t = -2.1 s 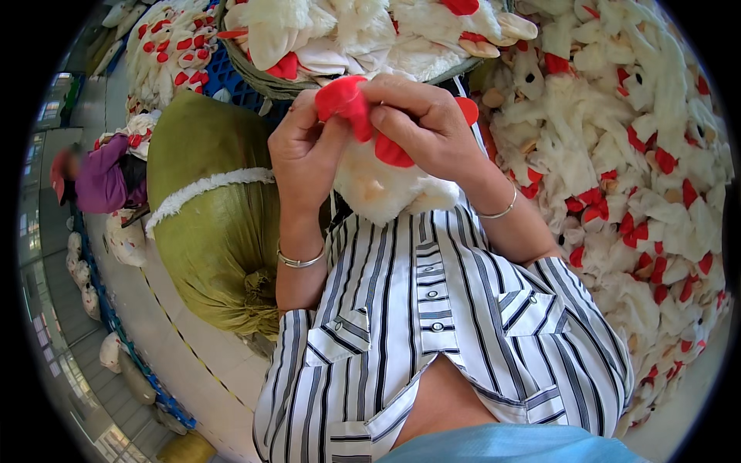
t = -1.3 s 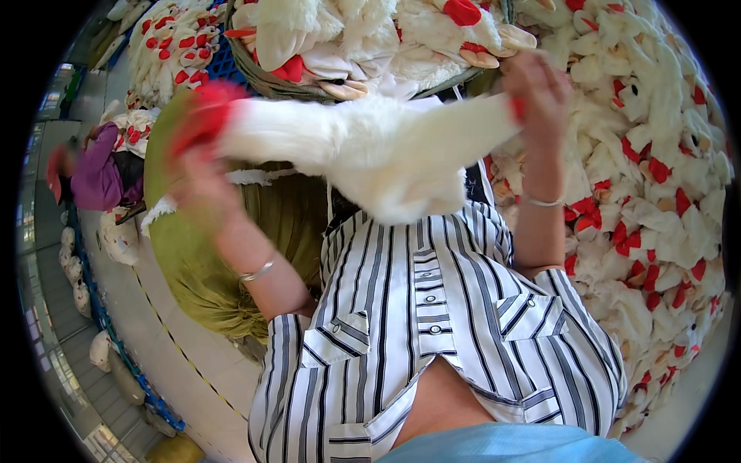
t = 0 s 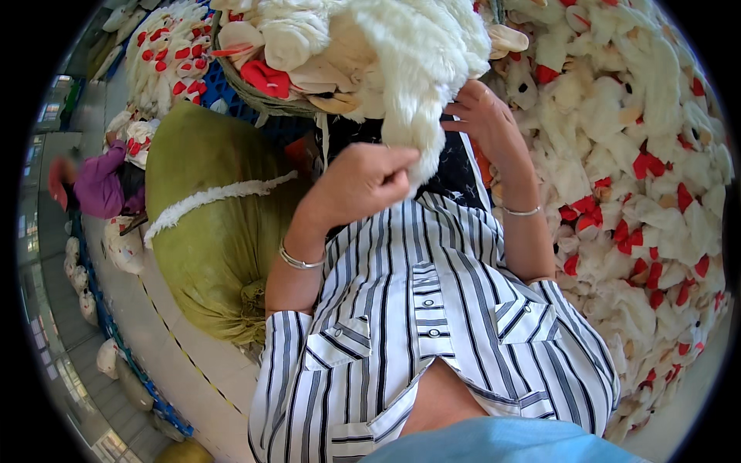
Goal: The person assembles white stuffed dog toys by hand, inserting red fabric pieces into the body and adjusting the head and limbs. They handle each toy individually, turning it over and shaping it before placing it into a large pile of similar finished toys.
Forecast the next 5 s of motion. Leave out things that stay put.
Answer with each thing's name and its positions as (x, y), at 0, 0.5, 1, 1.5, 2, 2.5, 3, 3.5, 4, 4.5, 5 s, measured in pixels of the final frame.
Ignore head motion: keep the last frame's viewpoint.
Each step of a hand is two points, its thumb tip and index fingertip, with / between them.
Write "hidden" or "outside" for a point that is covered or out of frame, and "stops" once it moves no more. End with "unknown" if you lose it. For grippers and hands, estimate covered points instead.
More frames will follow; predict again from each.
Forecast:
white plush toy skin with red paws: (419, 69) (436, 122) (373, 161) (402, 134) (471, 165) (421, 112) (386, 122) (365, 107) (346, 148) (382, 152) (392, 150)
left hand: (401, 173)/(406, 166) (421, 230)/(431, 221) (338, 129)/(337, 115) (405, 177)/(376, 138) (403, 180)/(381, 110) (417, 167)/(356, 93) (200, 128)/(215, 104) (378, 147)/(353, 97) (263, 120)/(286, 84) (367, 113)/(380, 92) (387, 114)/(383, 88)
right hand: (482, 91)/(451, 83) (441, 116)/(443, 87) (395, 218)/(383, 175) (426, 111)/(429, 92) (479, 62)/(462, 44) (509, 2)/(492, 20) (561, 36)/(538, 18) (350, 208)/(330, 181) (402, 239)/(424, 68) (414, 109)/(418, 94) (428, 117)/(431, 105)

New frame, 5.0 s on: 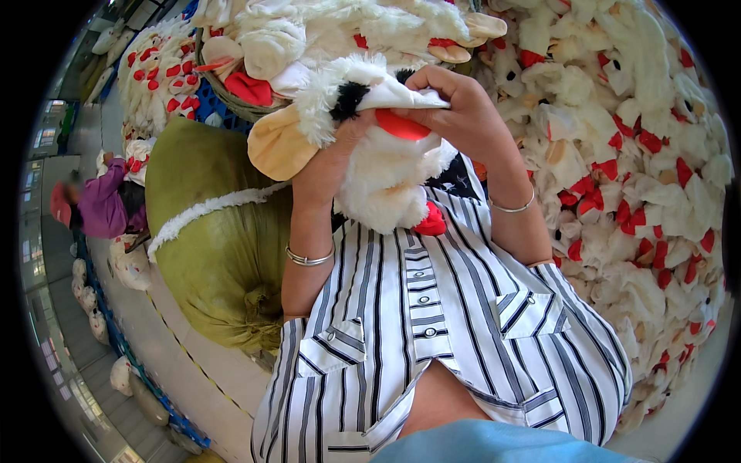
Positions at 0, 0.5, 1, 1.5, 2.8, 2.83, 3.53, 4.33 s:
white plush toy skin with red paws: (373, 145) (372, 146) (389, 127) (379, 58) (421, 80) (422, 80) (424, 85) (422, 96)
left hand: (364, 110)/(359, 86) (312, 98)/(341, 76) (331, 74)/(338, 65) outside (435, 48)/(426, 23) (435, 47)/(426, 24) (440, 50)/(426, 48) (422, 51)/(427, 47)
right hand: (406, 110)/(408, 98) (394, 80)/(385, 70) (445, 61)/(438, 47) unknown

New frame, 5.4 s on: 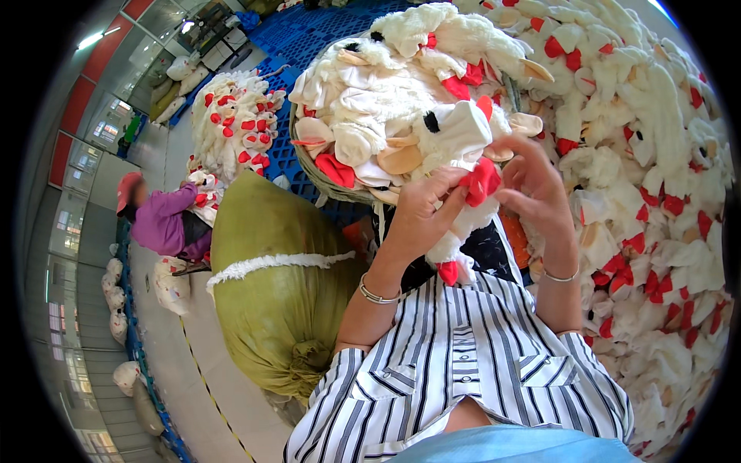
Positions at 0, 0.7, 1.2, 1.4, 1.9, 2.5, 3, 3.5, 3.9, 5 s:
white plush toy skin with red paws: (457, 174) (459, 188) (441, 194) (444, 199) (428, 229) (437, 224) (457, 230) (473, 228) hidden hidden
bundle of white plush toy skins: (370, 102) (370, 102) (370, 102) (370, 102) (370, 102) (370, 102) (370, 102) (370, 102) (370, 102) (410, 135)
left hand: (462, 184)/(468, 176) (440, 227)/(427, 200) (316, 206)/(320, 190) (316, 192)/(319, 172) (367, 173)/(366, 165) (412, 192)/(414, 184) (399, 205)/(407, 194) (406, 182)/(423, 192) (384, 181)/(392, 192) (404, 200)/(415, 189)
right hand: (499, 190)/(499, 172) (555, 160)/(546, 155) (601, 82)/(593, 80) (558, 100)/(549, 96) (425, 205)/(425, 197) (445, 204)/(446, 193) (480, 225)/(491, 223) (483, 253)/(470, 241) (660, 101)/(653, 93) (462, 171)/(468, 163)

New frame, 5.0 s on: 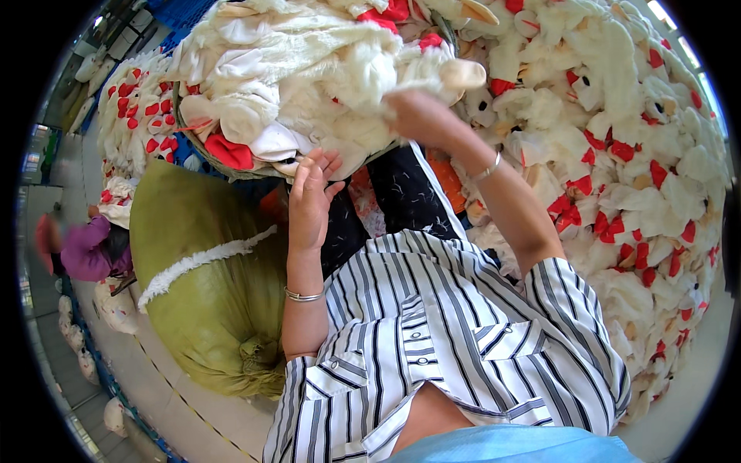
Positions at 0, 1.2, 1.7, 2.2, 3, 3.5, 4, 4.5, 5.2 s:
bundle of white plush toy skins: (318, 87) (300, 161) (312, 161) (334, 132) (232, 112) (293, 60) (284, 61) stops
white plush toy skin with red paws: hidden hidden hidden hidden (284, 198) (312, 113) (332, 179) (358, 154) (332, 172)
left hand: (315, 167)/(327, 150) (287, 182)/(278, 164) (182, 40)/(181, 31) (327, 127)/(310, 90) (200, 135)/(166, 115) (248, 61)/(241, 46) (297, 129)/(283, 97) (275, 194)/(280, 135) (170, 209)/(168, 199)
right hand: (383, 121)/(389, 111) (364, 195)/(369, 146) (365, 52)/outside (404, 104)/(414, 88) (357, 234)/(337, 196) (366, 167)/(380, 127) (373, 202)/(355, 193) (417, 56)/(397, 57) (441, 62)/(432, 57)

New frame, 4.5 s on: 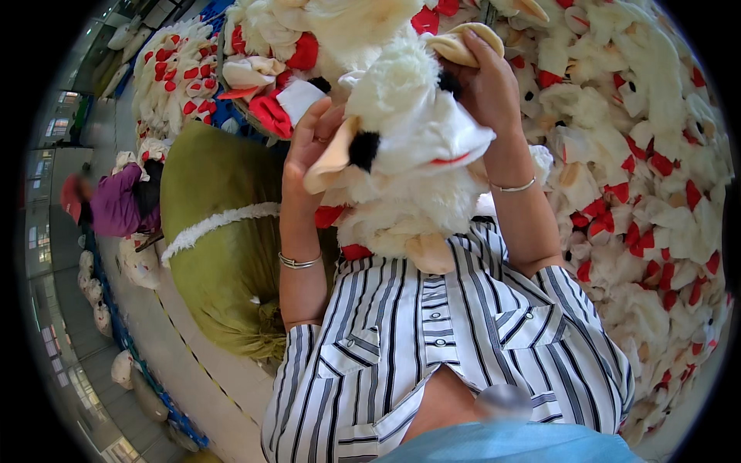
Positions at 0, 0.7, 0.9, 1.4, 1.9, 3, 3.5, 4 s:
white plush toy skin with red paws: (405, 122) (378, 134) (376, 134) (403, 159) (359, 126) (402, 134) (357, 77) (372, 83)
left hand: (318, 151)/(327, 96) (206, 159)/(205, 149) (232, 168)/(231, 162) (375, 159)/(381, 132) (316, 116)/(329, 110) (362, 98)/(376, 99) outside (321, 102)/(300, 77)
right hand: (470, 33)/(450, 32) (493, 42)/(484, 36) (512, 38)/(496, 19) (432, 11)/outside (378, 151)/(381, 127) (402, 139)/(390, 144) outside (429, 65)/(427, 60)

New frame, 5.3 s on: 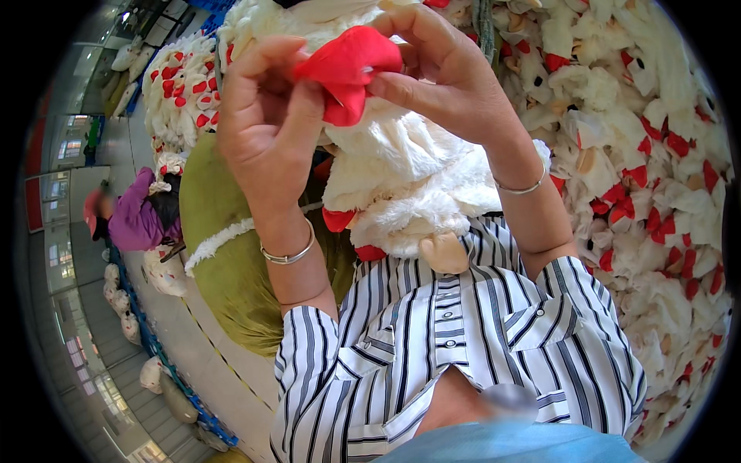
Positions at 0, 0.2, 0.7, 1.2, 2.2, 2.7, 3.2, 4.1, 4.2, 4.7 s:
white plush toy skin with red paws: (347, 69) (351, 68) (353, 72) (351, 70) (356, 90) (508, 83) hidden hidden hidden hidden
white plush toy skin with red paws: (411, 197) (411, 197) (411, 197) (411, 197) (411, 197) (411, 197) (410, 176) (377, 118) (385, 127) (382, 157)
left hand: (310, 75)/(289, 43) (315, 74)/(291, 53) (345, 105)/(327, 75) (274, 106)/(269, 95) (174, 195)/(171, 176) (145, 178)/(150, 148) (236, 127)/(249, 123) (331, 153)/(326, 128) (317, 147)/(313, 124) (265, 129)/(268, 105)
right hand: (371, 77)/(377, 57) (384, 76)/(375, 53) (388, 91)/(375, 72) (396, 84)/(412, 69) (493, 61)/(486, 67) (628, 27)/(612, 14) (432, 220)/(427, 191) (425, 91)/(419, 68) (448, 79)/(436, 62) (450, 107)/(438, 98)

